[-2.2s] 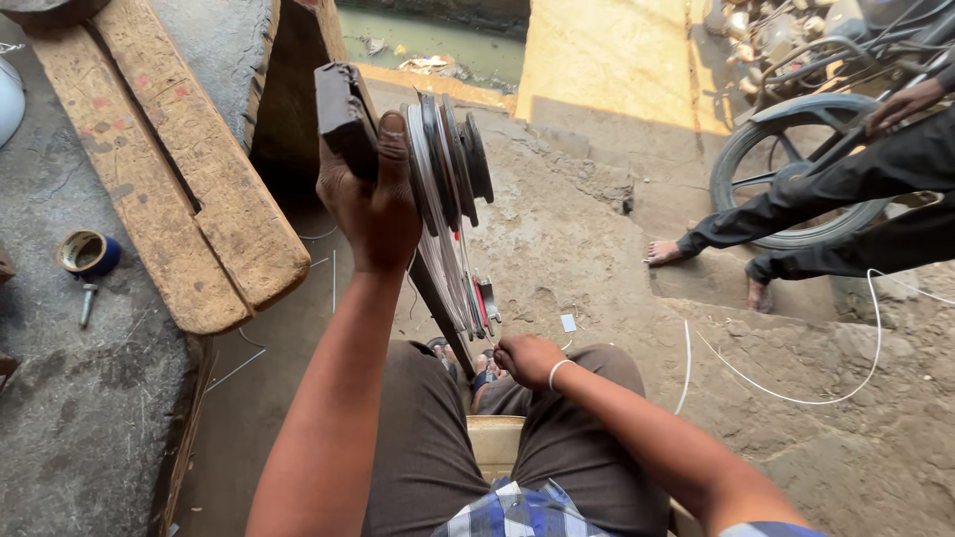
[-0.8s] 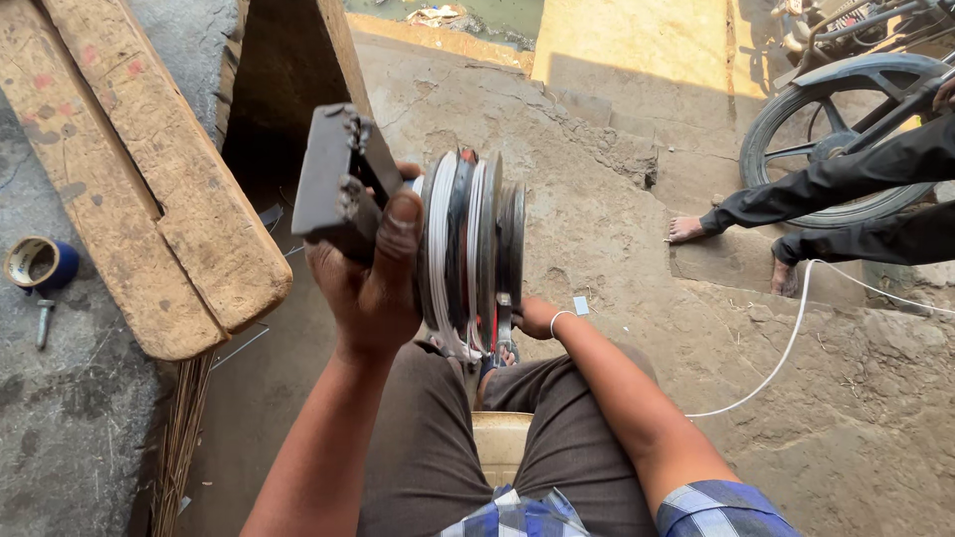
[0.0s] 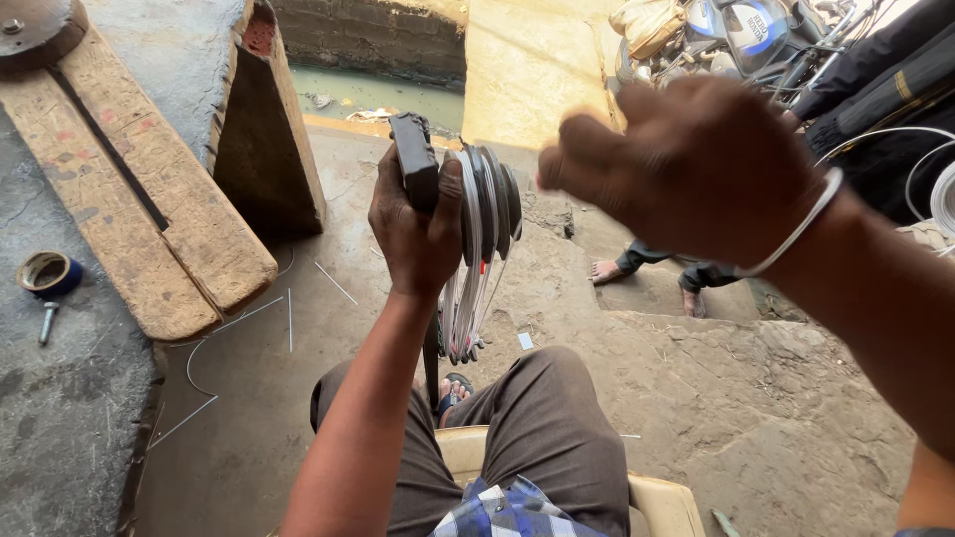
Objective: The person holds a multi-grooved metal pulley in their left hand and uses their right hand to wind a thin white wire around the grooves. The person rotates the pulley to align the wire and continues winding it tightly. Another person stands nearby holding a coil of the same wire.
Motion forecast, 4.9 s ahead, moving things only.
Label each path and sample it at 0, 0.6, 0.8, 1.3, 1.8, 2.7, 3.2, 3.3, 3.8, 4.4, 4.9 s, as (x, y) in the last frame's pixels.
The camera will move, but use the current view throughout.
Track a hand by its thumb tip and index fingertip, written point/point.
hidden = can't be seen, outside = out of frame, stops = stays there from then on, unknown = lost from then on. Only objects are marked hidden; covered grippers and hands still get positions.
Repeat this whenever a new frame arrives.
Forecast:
grooved metal pulley winding frame: (466, 221) (441, 279) (424, 273) (454, 201) (468, 248) (417, 219) (465, 209) (468, 215) (456, 281) (427, 224) (459, 207)
thin white wire: (843, 145) (601, 223) (616, 326) (626, 308) (523, 192) (740, 411) (703, 175) (818, 154) (671, 213) (659, 375) (507, 289)
small red and yellow rag: (540, 182) hidden hidden hidden (534, 156) (539, 205) (541, 228) (541, 232) (479, 195) (499, 222) (524, 255)
left hand: (451, 162)/(424, 144) (424, 251)/(411, 224) (395, 251)/(383, 223) (436, 151)/(409, 133) (458, 201)/(426, 182) (392, 188)/(390, 195) (452, 146)/(425, 135) (451, 157)/(427, 144) (438, 251)/(420, 232) (406, 191)/(410, 195) (445, 150)/(416, 134)
right hand: (557, 186)/(589, 158) (472, 289)/(467, 274) (486, 349)/(479, 344) (502, 374)/(511, 367) (545, 149)/(579, 139) (473, 379)/(472, 378) (554, 271)/(572, 264) (563, 213)/(580, 199) (488, 195)/(484, 202) (474, 370)/(473, 369) (542, 258)/(560, 242)

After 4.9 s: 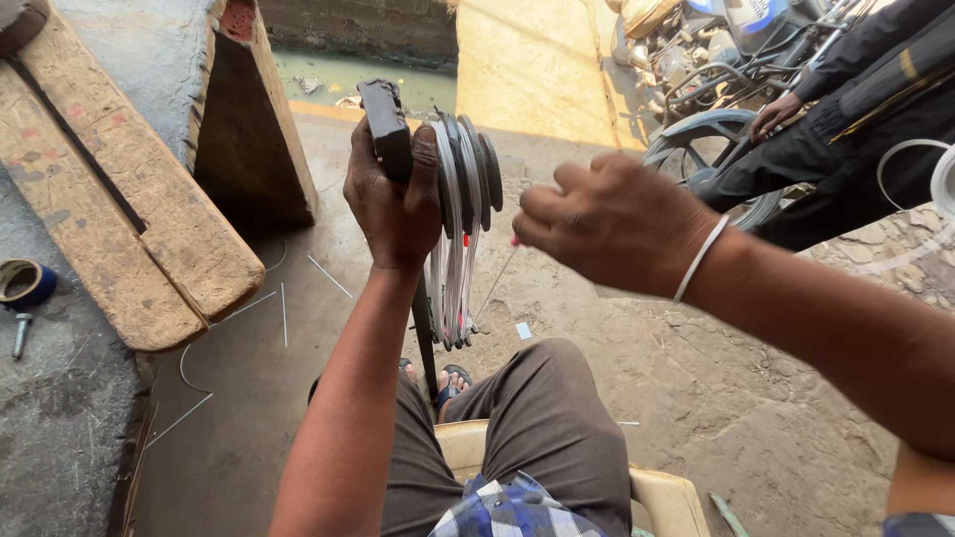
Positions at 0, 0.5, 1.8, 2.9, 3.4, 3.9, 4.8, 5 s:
grooved metal pulley winding frame: (445, 191) (454, 268) (412, 194) (458, 193) (463, 252) (468, 288) (397, 195) (436, 193)
thin white wire: (498, 277) (752, 169) (727, 337) (849, 137) (528, 102) (501, 129) (671, 381) (631, 228)
small red and yellow rag: (516, 240) (473, 148) hidden (537, 163) outside (519, 45) (503, 261) (499, 309)
left hand: (426, 128)/(395, 112) (438, 227)/(420, 210) (384, 131)/(364, 129) (443, 129)/(412, 108) (451, 196)/(426, 172) (454, 250)/(436, 227) (368, 143)/(356, 145) (416, 127)/(381, 105)
right hand: (535, 243)/(554, 225) (481, 136)/(479, 146) (466, 332)/(448, 347) (556, 167)/(580, 134) outside (536, 37)/(529, 50) (471, 365)/(478, 368) (503, 316)/(509, 302)

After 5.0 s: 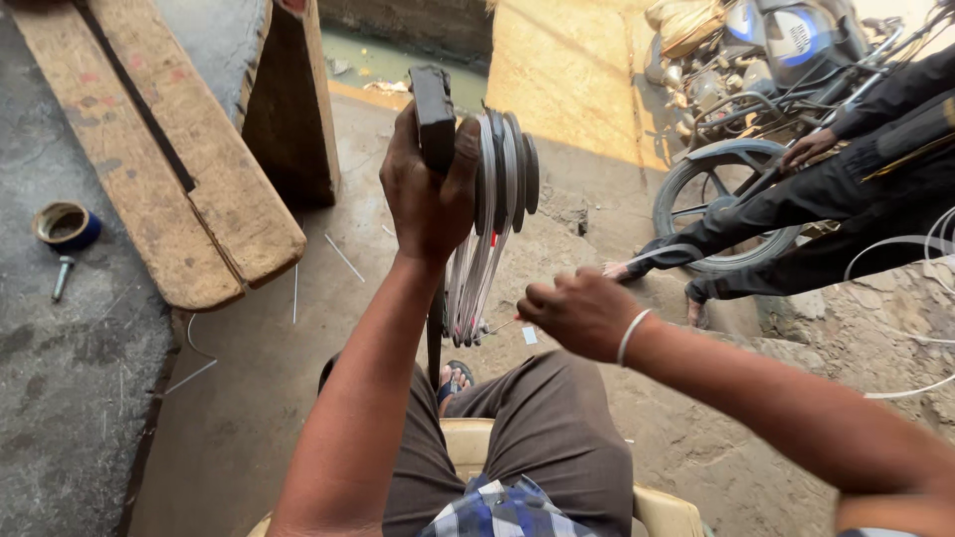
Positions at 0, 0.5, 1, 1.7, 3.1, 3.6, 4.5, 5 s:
grooved metal pulley winding frame: (482, 191) (486, 264) (435, 265) (494, 208) (473, 181) (490, 232) (443, 255) (488, 189)
thin white wire: (664, 249) (819, 202) (667, 414) (809, 278) (693, 319) (549, 137) (628, 245) (685, 360)
small red and yellow rag: (521, 315) (533, 101) (535, 175) (539, 281) hidden (570, 81) (511, 291) (498, 340)
left hand: (473, 123)/(439, 97) (476, 221)/(454, 206) (408, 223)/(411, 208) (489, 142)/(463, 121) (463, 125)/(444, 120) (483, 177)/(451, 150) (415, 213)/(423, 210) (479, 124)/(454, 109)
right hand: (525, 322)/(531, 309) (543, 91)/(538, 102) (481, 347)/(471, 342) (552, 284)/(569, 264) (483, 359)/(494, 361) (577, 97)/(619, 74) (474, 338)/(469, 338) (500, 347)/(512, 342)

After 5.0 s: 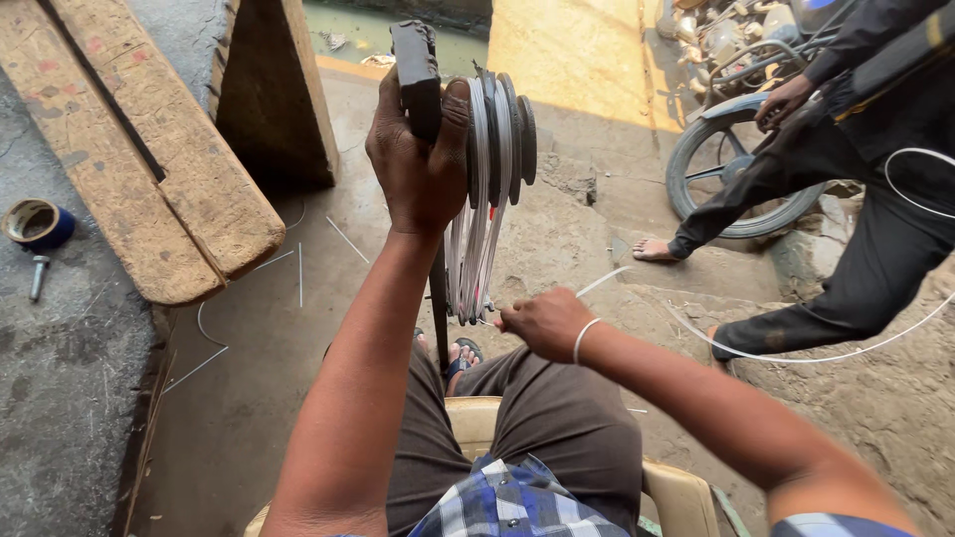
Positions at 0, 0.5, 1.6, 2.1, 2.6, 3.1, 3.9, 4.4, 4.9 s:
grooved metal pulley winding frame: (475, 161) (495, 239) (424, 206) (470, 139) (489, 178) (451, 276) (464, 135) (482, 206) (428, 276)
thin white wire: (701, 336) (540, 107) (711, 289) (725, 286) (554, 103) (623, 179) (683, 362) (525, 79) (747, 377)
small red and yellow rag: (501, 322) (561, 31) hidden (499, 337) (576, 34) (524, 227) (496, 328) outside hidden
left hand: (458, 87)/(431, 72) (483, 188)/(458, 163) (395, 168)/(397, 157) (455, 66)/(438, 75) (479, 112)/(449, 92) (430, 247)/(427, 218) (444, 56)/(428, 63) (470, 146)/(447, 131) (396, 257)/(388, 220)
right hand: (504, 329)/(517, 324) (561, 37)/(595, 21) (476, 318)/(468, 310) (500, 339)/(504, 346) (589, 22)/(621, 4) (497, 272)/(494, 267) (497, 334)/(505, 337) outside (485, 286)/(481, 283)

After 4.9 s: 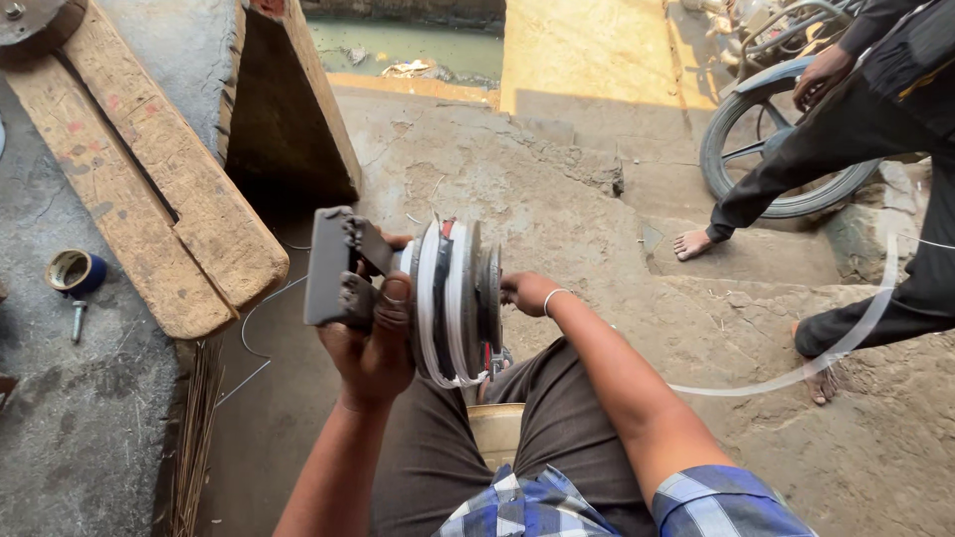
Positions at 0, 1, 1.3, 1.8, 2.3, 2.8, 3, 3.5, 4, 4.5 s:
grooved metal pulley winding frame: (430, 298) (478, 169) (473, 164) (475, 157) (508, 166) (497, 194) (491, 220) (421, 274) (432, 181) (464, 173)
thin white wire: (791, 377) (742, 242) (738, 242) (748, 235) (722, 196) (907, 141) (528, 58) (655, 307) (712, 375) (507, 260)
small red and yellow rag: hidden hidden hidden (504, 346) (516, 343) (557, 119) outside (540, 41) (527, 123) (516, 188)
left hand: (395, 282)/(387, 244) (455, 104)/(435, 90) (453, 102)/(432, 83) (455, 95)/(428, 70) (494, 95)/(466, 73) (483, 127)/(454, 99) (473, 159)/(445, 127) (392, 232)/(398, 215) (407, 121)/(401, 136) (448, 102)/(426, 97)
right hand: (504, 296)/(501, 294) (501, 327)/(490, 322) (502, 327)/(490, 326) (496, 331)/(495, 342) (515, 339)/(525, 349) (592, 106)/(588, 114) outside (512, 313)/(510, 315) (499, 346)/(503, 344) (553, 183)/(567, 172)

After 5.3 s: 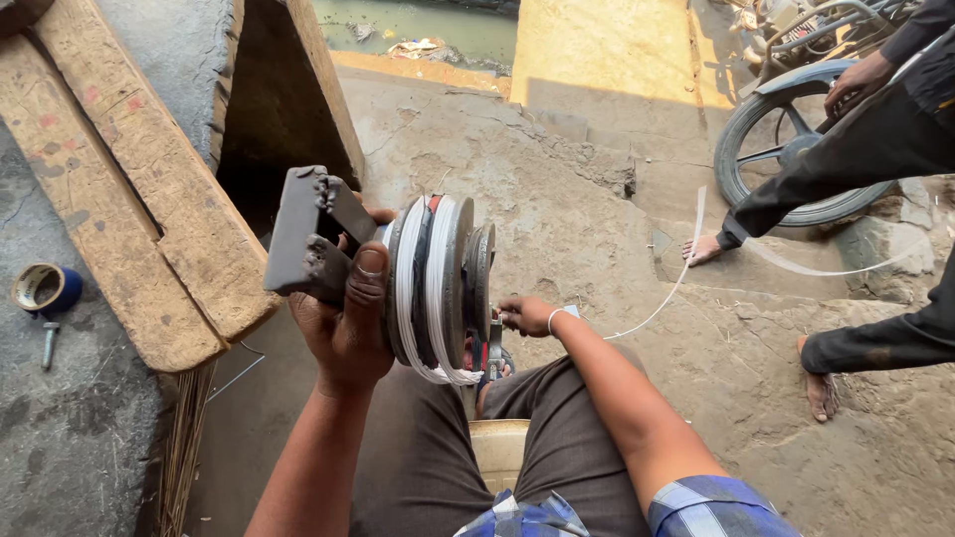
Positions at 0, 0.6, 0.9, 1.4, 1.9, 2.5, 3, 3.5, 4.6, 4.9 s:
grooved metal pulley winding frame: (407, 283) (473, 177) (481, 208) (448, 282) (437, 223) (491, 213) (446, 281) (461, 192) (439, 275) (423, 235)
thin white wire: (683, 272) (671, 277) (559, 136) (665, 158) (708, 327) (544, 194) (732, 307) (760, 293) (641, 258) (721, 250)
small red and yellow rag: (527, 287) (522, 328) (580, 5) hidden hidden (542, 102) hidden hidden hidden hidden
left hand: (368, 252)/(358, 210) (450, 103)/(424, 90) (466, 135)/(435, 111) (422, 247)/(413, 212) (411, 180)/(416, 176) (478, 143)/(448, 122) (424, 251)/(423, 225) (437, 132)/(430, 137) (413, 237)/(411, 211) (390, 195)/(407, 187)
right hand: (500, 319)/(497, 322) (535, 339)/(547, 330) (666, 25)/(683, 6) (509, 233)/(500, 221) (503, 348)/(504, 348) (610, 112)/(631, 96) (495, 280)/(489, 269) (502, 341)/(502, 336) (503, 273)/(500, 266) (505, 328)/(501, 322)

